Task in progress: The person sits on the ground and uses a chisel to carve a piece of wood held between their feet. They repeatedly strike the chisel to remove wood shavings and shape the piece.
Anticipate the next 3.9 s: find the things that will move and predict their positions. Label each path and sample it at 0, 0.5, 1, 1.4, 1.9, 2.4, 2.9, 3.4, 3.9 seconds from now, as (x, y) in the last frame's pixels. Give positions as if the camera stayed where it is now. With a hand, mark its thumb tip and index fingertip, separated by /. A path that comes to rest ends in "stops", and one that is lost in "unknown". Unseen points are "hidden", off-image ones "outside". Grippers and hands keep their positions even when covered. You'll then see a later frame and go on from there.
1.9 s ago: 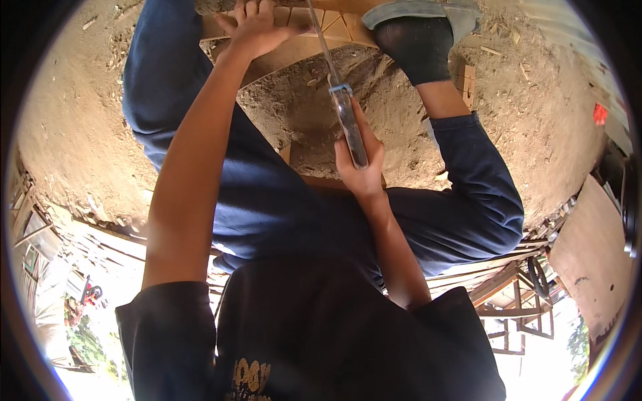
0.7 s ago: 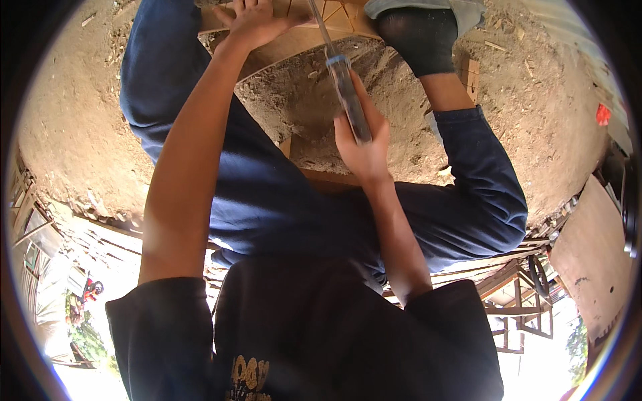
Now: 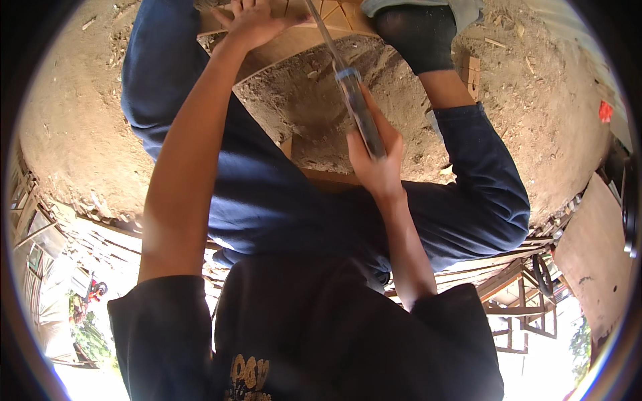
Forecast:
hand saw with dark handle and blue band: (346, 74) (344, 84) (347, 87) (338, 66) (345, 76) (347, 76) (331, 49) (341, 73) (337, 58)
left hand: (301, 19)/(269, 1) (298, 22)/(263, 2) (301, 28)/(263, 1) (298, 39)/outside (293, 38)/outside (290, 40)/outside (280, 31)/outside (291, 17)/(267, 1) (293, 17)/outside
right hand: (353, 136)/(361, 92) (352, 140)/(361, 95) (354, 146)/(363, 101) (345, 122)/(358, 78) (351, 130)/(360, 87) (353, 131)/(360, 89) (341, 112)/(350, 68) (348, 123)/(357, 80) (343, 115)/(352, 70)

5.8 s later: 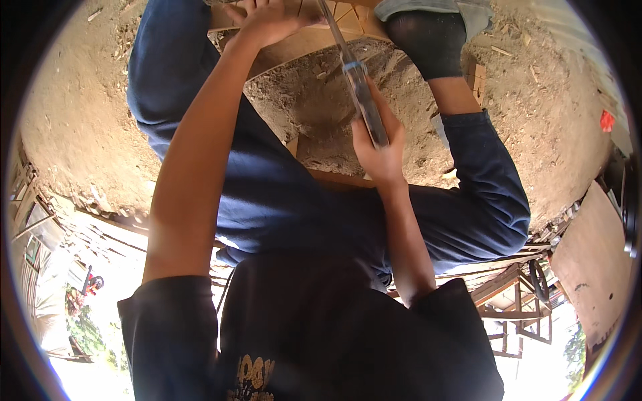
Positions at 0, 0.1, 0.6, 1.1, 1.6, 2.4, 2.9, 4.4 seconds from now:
hand saw with dark handle and blue band: (352, 66) (355, 69) (346, 43) (358, 75) (343, 39) (333, 40) (349, 68) (346, 52)
left hand: (308, 21)/outside (310, 17)/outside (310, 16)/outside (309, 15)/outside (305, 17)/outside (292, 19)/outside (294, 18)/outside (302, 2)/outside
right hand: (355, 113)/(364, 72) (358, 115)/(364, 74) (350, 107)/(362, 65) (357, 114)/(369, 73) (349, 105)/(362, 63) (341, 106)/(353, 62) (341, 120)/(363, 72) (350, 104)/(361, 62)

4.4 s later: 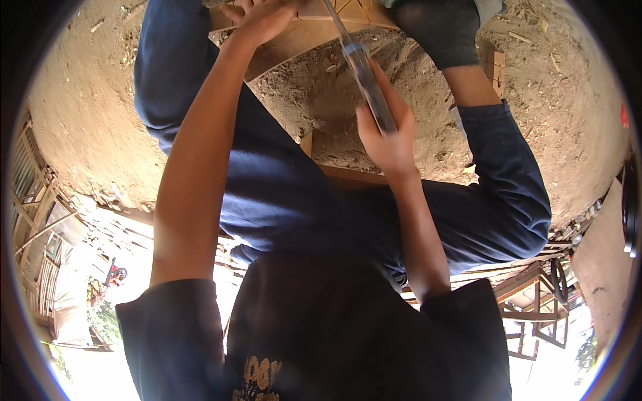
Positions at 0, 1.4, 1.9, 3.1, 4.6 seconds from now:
hand saw with dark handle and blue band: (351, 48) (364, 62) (345, 30) (349, 53) (344, 34)

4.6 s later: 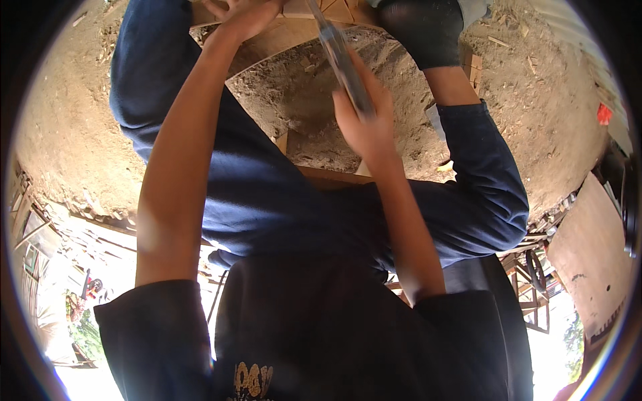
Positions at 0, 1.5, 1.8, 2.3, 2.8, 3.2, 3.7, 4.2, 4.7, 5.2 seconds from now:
hand saw with dark handle and blue band: (329, 33) (362, 102) (347, 92) (343, 85) (345, 99) (347, 86) (345, 67) (349, 90) (337, 67) (316, 46)
left hand: outside (290, 9)/outside (294, 8)/outside (299, 1)/outside outside (300, 1)/outside (299, 3)/outside (297, 4)/outside (295, 6)/outside (289, 5)/outside
right hand: (339, 98)/(346, 57) (366, 158)/(377, 123) (345, 147)/(362, 112) (337, 138)/(359, 103) (346, 147)/(365, 112) (352, 145)/(366, 107) (350, 132)/(364, 89) (350, 139)/(365, 95) (340, 122)/(355, 78) (317, 105)/(341, 52)

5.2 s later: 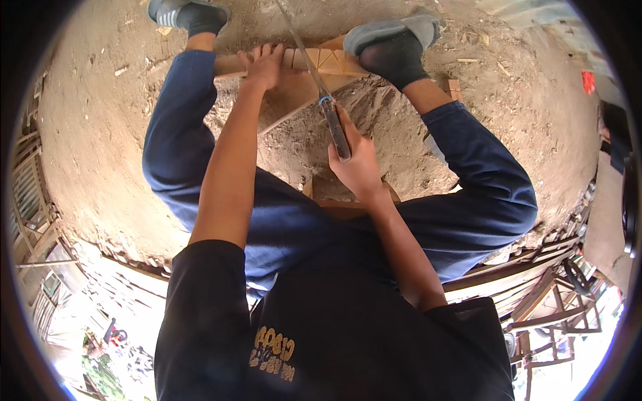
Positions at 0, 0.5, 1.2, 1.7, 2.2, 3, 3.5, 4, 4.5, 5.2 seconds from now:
hand saw with dark handle and blue band: (325, 99) (333, 100) (348, 128) (352, 130) (332, 95) (334, 87) (333, 86) (337, 93) (344, 119) (320, 73)
left hand: (302, 74)/(282, 45) (306, 76)/(284, 46) (309, 72)/(287, 42) (267, 59)/(257, 45) (195, 61)/(192, 55) (224, 52)/(211, 42) (214, 57)/(202, 48) (214, 57)/(203, 50) (213, 57)/(202, 52) (194, 63)/(190, 58)
right hand: (333, 145)/(343, 101) (336, 142)/(347, 107) (351, 167)/(361, 135) (360, 167)/(366, 134) (346, 145)/(352, 108) (333, 126)/(341, 137) (339, 128)/(343, 137) (342, 134)/(346, 145) (341, 151)/(346, 160) (323, 122)/(328, 124)

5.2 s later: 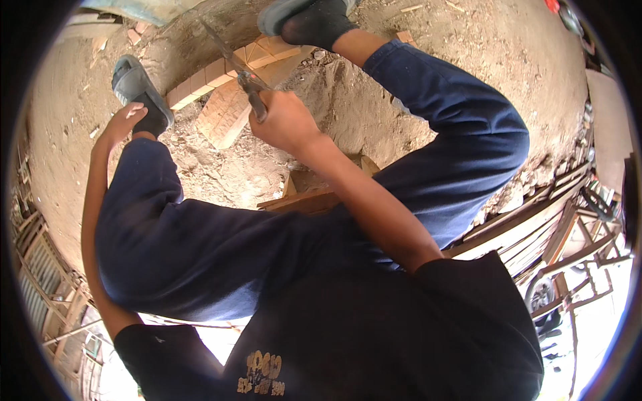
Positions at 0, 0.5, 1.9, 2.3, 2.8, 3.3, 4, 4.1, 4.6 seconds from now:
hand saw with dark handle and blue band: (245, 76) (253, 70) (256, 80) (256, 86) (258, 83) (259, 81) (295, 129) (276, 104) (264, 82)
right hand: (264, 120)/(271, 120) (264, 106)/(273, 110) (278, 120)/(289, 129) (279, 123)/(290, 132) (282, 117)/(292, 127) (275, 111)/(286, 122) (308, 160)/(317, 169) (294, 141)/(304, 151) (288, 120)/(295, 116)

